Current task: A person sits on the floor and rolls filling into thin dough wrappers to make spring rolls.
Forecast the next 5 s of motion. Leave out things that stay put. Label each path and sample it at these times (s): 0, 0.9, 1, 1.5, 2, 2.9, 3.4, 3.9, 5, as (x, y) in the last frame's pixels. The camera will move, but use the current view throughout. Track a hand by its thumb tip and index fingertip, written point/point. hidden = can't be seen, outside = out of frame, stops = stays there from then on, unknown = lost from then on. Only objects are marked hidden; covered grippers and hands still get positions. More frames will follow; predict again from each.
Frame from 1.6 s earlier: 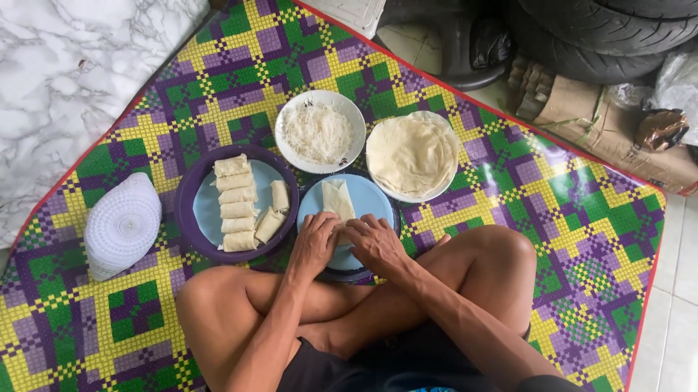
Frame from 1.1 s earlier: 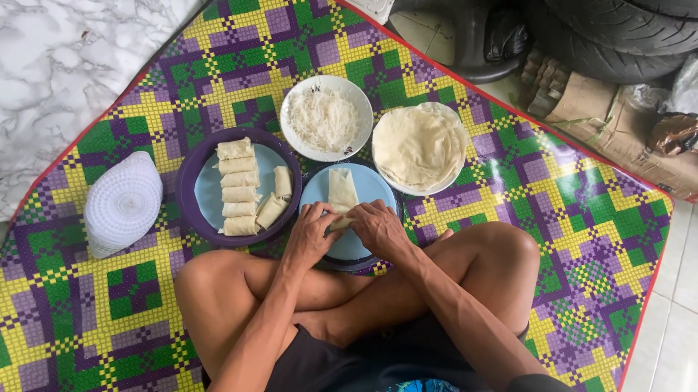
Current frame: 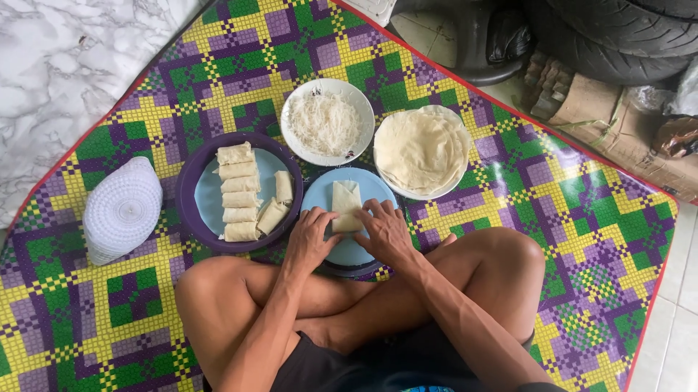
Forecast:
spring roll: (347, 216) (347, 214) (346, 214) (347, 211) (341, 214) (346, 218) (335, 213) (328, 208) (276, 186)
left hand: (346, 234)/(336, 218) (341, 221)/(337, 217) (339, 219)/(333, 215) (342, 224)/(338, 214) (342, 227)/(334, 212) (345, 222)/(330, 203) (341, 216)/(331, 208) (336, 215)/(323, 204) (279, 189)/(266, 189)
right hand: (357, 234)/(358, 217) (364, 212)/(359, 211) (361, 221)/(358, 212) (361, 225)/(361, 211) (354, 220)/(354, 209) (357, 221)/(349, 210) (350, 215)/(351, 201) (346, 204)/(345, 190) (274, 174)/(276, 167)

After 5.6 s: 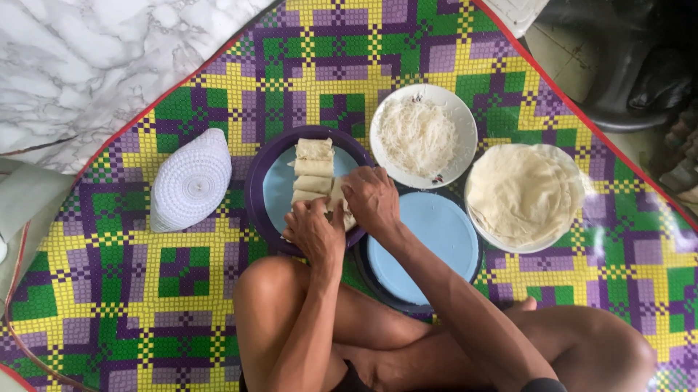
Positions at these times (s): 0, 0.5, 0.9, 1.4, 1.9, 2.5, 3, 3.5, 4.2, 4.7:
spring roll: (337, 193) (346, 204) stops
thin round dough wrapper: hidden hidden hidden hidden (547, 204) (525, 199) (472, 231) (427, 247) (413, 241) (430, 252)
left hand: (340, 203)/(327, 203) (386, 267)/(379, 257) (428, 299)/(419, 290) (412, 269)/(410, 262) (421, 229)/(430, 205) (428, 228)/(434, 216) (397, 223)/(394, 207) (376, 233)/(372, 212) (367, 226)/(361, 206) (400, 253)/(376, 229)
right hand: (345, 184)/(347, 182) (427, 277)/(420, 268) (456, 282)/(450, 273) (453, 264)/(441, 254) (445, 204)/(447, 185) (473, 219)/(475, 214) (436, 264)/(434, 267) (461, 261)/(469, 244) (467, 254)/(472, 243) (471, 256)/(472, 239)

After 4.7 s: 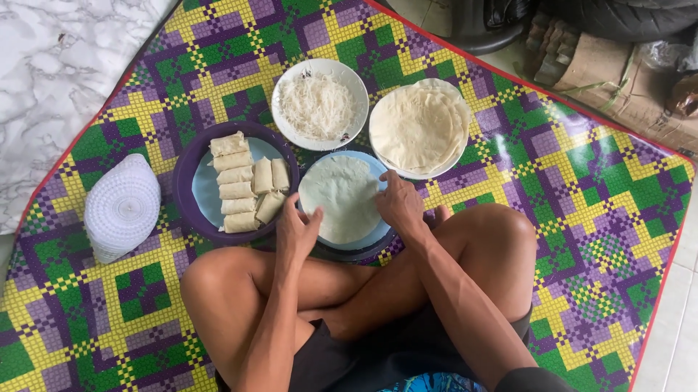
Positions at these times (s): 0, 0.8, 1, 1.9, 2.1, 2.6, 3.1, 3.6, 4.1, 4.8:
left hand: (321, 209)/(299, 195) (328, 215)/(316, 194) (319, 203)/(317, 181) (318, 144)/(320, 133) (318, 141)/(320, 132) (317, 138)/(320, 131) (321, 174)/(325, 162) (337, 219)/(339, 211) (346, 224)/(343, 215) (347, 225)/(340, 224)
right hand: (383, 194)/(383, 180) (366, 199)/(362, 186) (362, 200)/(351, 187) (334, 145)/(337, 135) (332, 145)/(338, 146) (335, 143)/(336, 144) (354, 159)/(353, 155) (363, 217)/(354, 216) (360, 220)/(358, 215) (361, 221)/(363, 220)

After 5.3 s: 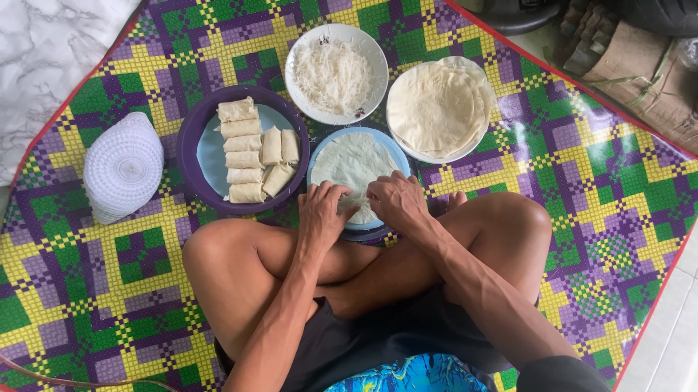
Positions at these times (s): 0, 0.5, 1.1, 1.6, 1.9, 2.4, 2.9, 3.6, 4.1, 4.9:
left hand: (360, 208)/(349, 195) (346, 200)/(352, 191) (335, 173)/(337, 162) (329, 118)/(334, 105) (330, 117)/(334, 106) (329, 116)/(333, 104) (330, 161)/(333, 146) (368, 210)/(361, 197) (357, 207)/(353, 201) (346, 206)/(353, 183)
right hand: (373, 198)/(377, 201) (374, 195)/(363, 184) (366, 176)/(363, 169) (354, 118)/(348, 117) (344, 117)/(347, 121) (339, 111)/(342, 116) (366, 149)/(368, 144) (378, 196)/(371, 193) (376, 201)/(375, 195) (375, 202)/(369, 196)

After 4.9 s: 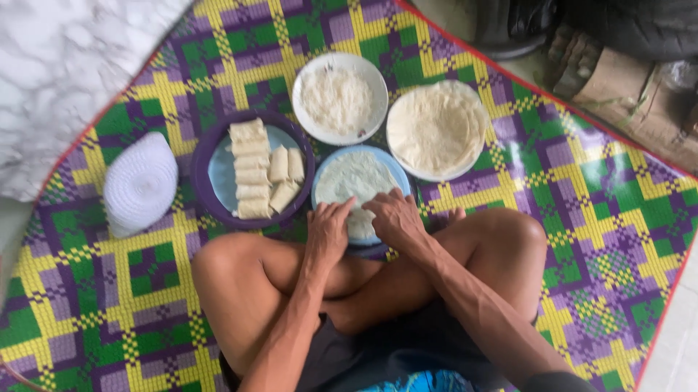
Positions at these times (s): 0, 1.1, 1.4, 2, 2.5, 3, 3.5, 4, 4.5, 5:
left hand: (347, 221)/(354, 200) (357, 206)/(354, 190) (338, 180)/(336, 165) (336, 148)/(335, 139) (334, 146)/(335, 140) (343, 196)/(344, 186) (349, 223)/(350, 214) (357, 229)/(352, 221) (353, 230)/(351, 224) (353, 226)/(352, 218)
right hand: (375, 219)/(369, 213) (374, 204)/(374, 206) (375, 182)/(370, 175) (342, 147)/(346, 141) (343, 143)/(344, 146) (364, 209)/(361, 208) (370, 222)/(368, 226) (373, 222)/(371, 221) (377, 224)/(364, 221) (378, 219)/(365, 216)

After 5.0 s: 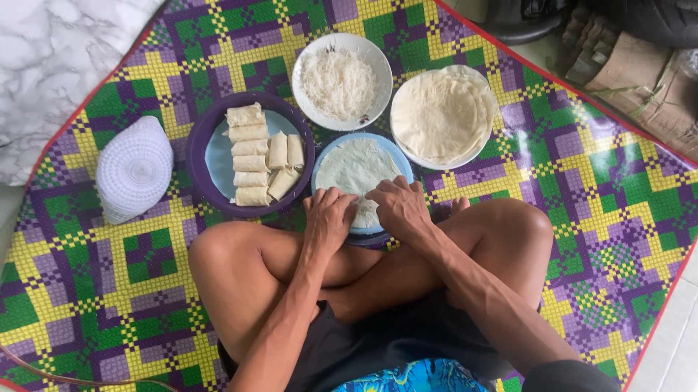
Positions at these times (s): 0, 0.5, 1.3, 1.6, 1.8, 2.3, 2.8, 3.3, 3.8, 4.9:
left hand: (358, 208)/(356, 200) (342, 192)/(348, 179) (325, 113)/(332, 105) (327, 114)/(333, 108) (326, 114)/(332, 108) (324, 115)/(332, 110) (332, 178)/(337, 173) (367, 212)/(360, 200) (364, 217)/(354, 204) (356, 211)/(346, 211)
right hand: (384, 201)/(370, 198) (372, 190)/(367, 188) (348, 128)/(344, 121) (343, 128)/(347, 120) (348, 124)/(348, 125) (350, 114)/(348, 114) (366, 183)/(364, 177) (373, 205)/(379, 208) (374, 210)/(373, 197) (374, 204)/(369, 199)

